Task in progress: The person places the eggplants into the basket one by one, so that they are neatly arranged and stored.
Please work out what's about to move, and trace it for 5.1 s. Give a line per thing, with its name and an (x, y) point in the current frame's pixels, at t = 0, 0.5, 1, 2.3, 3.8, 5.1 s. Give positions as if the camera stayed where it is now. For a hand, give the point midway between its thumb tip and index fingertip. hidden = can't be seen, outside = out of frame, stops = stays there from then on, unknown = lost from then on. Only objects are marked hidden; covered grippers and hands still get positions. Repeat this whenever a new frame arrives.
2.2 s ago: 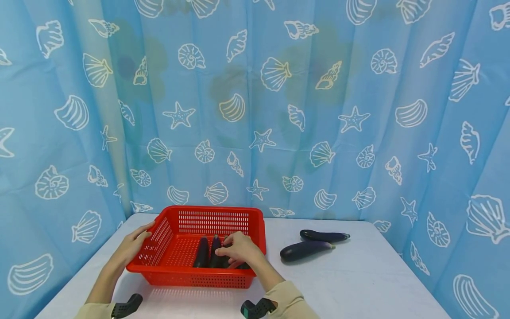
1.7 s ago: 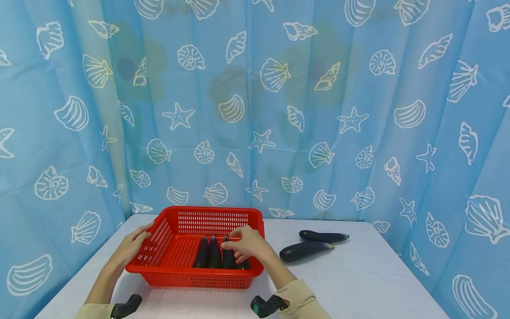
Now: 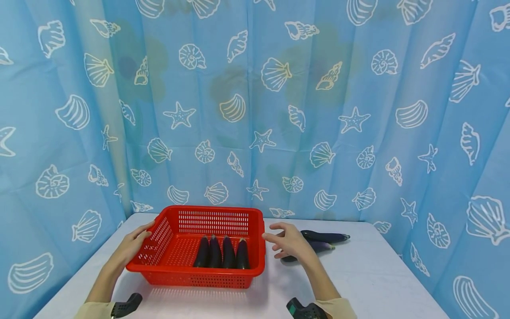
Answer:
large purple eggplant: (309, 249) (309, 249) (309, 249) (303, 251) (308, 262) (308, 262)
right hand: (270, 229) (285, 234) (299, 237) (307, 239) (311, 246) (313, 245)

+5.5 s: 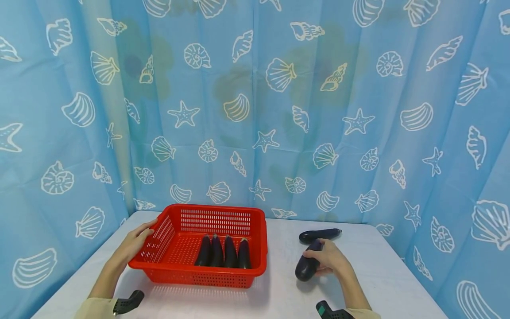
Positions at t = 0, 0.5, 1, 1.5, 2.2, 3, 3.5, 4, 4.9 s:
large purple eggplant: (309, 261) (307, 257) (307, 256) (304, 254) (300, 252) (293, 245) (283, 241) (277, 239) (252, 240)
slender dark eggplant: (320, 235) (322, 235) (332, 242) (337, 248) stops
right hand: (315, 244) (312, 240) (310, 239) (307, 238) (302, 236) (294, 229) (285, 225) (279, 223) (253, 225)

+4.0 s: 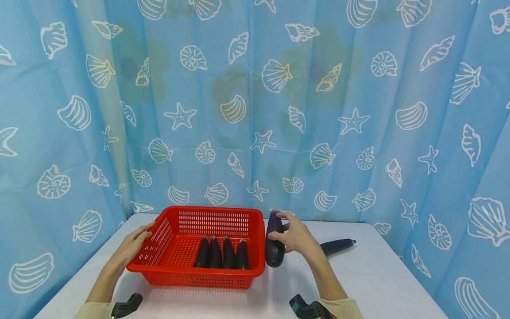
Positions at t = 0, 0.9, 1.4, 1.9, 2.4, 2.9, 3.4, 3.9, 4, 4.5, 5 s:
large purple eggplant: (275, 239) (250, 241) (243, 242) (238, 245) (236, 246) (235, 250) (235, 250) (234, 250) (234, 251) (232, 251) (227, 251)
small dark eggplant: (229, 254) (229, 254) (229, 254) (229, 254) (229, 254) (229, 254) (226, 253) (224, 254) (224, 254) (221, 253) (217, 253)
right hand: (277, 223) (251, 226) (243, 230) (238, 236) (236, 240) (236, 245) (238, 249) stops

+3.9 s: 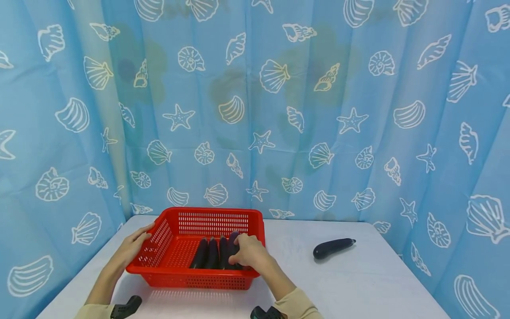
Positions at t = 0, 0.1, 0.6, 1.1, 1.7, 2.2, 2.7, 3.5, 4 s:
right hand: (237, 249) (237, 249) (237, 251) (234, 252) (234, 255) (233, 251) (235, 246) (249, 237) (261, 236)

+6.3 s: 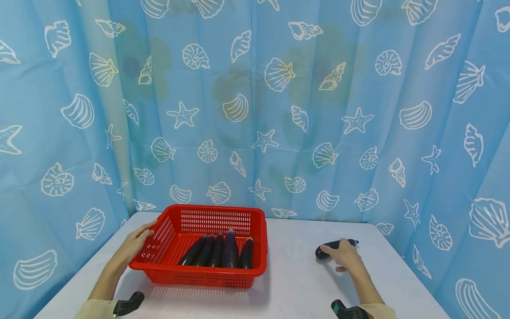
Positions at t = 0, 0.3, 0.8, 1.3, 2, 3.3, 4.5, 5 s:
slender dark eggplant: (335, 247) (335, 247) (335, 247) (329, 245) (325, 245) (324, 251) (314, 244) (310, 239)
right hand: (334, 242) (335, 244) (335, 243) (332, 243) (329, 242) (325, 240) (315, 234) (311, 229)

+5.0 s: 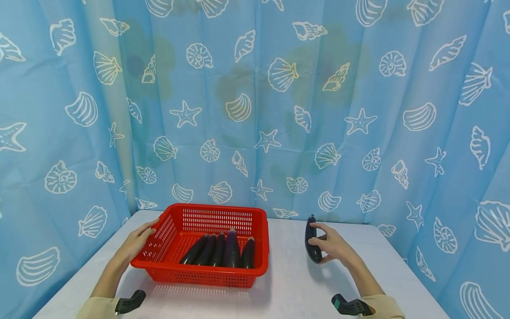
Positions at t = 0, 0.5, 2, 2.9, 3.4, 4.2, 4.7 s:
slender dark eggplant: (312, 240) (306, 236) (278, 237) (262, 237) (252, 237) (242, 245) (242, 248)
right hand: (312, 230) (306, 227) (278, 228) (262, 229) (253, 228) (241, 238) (241, 241)

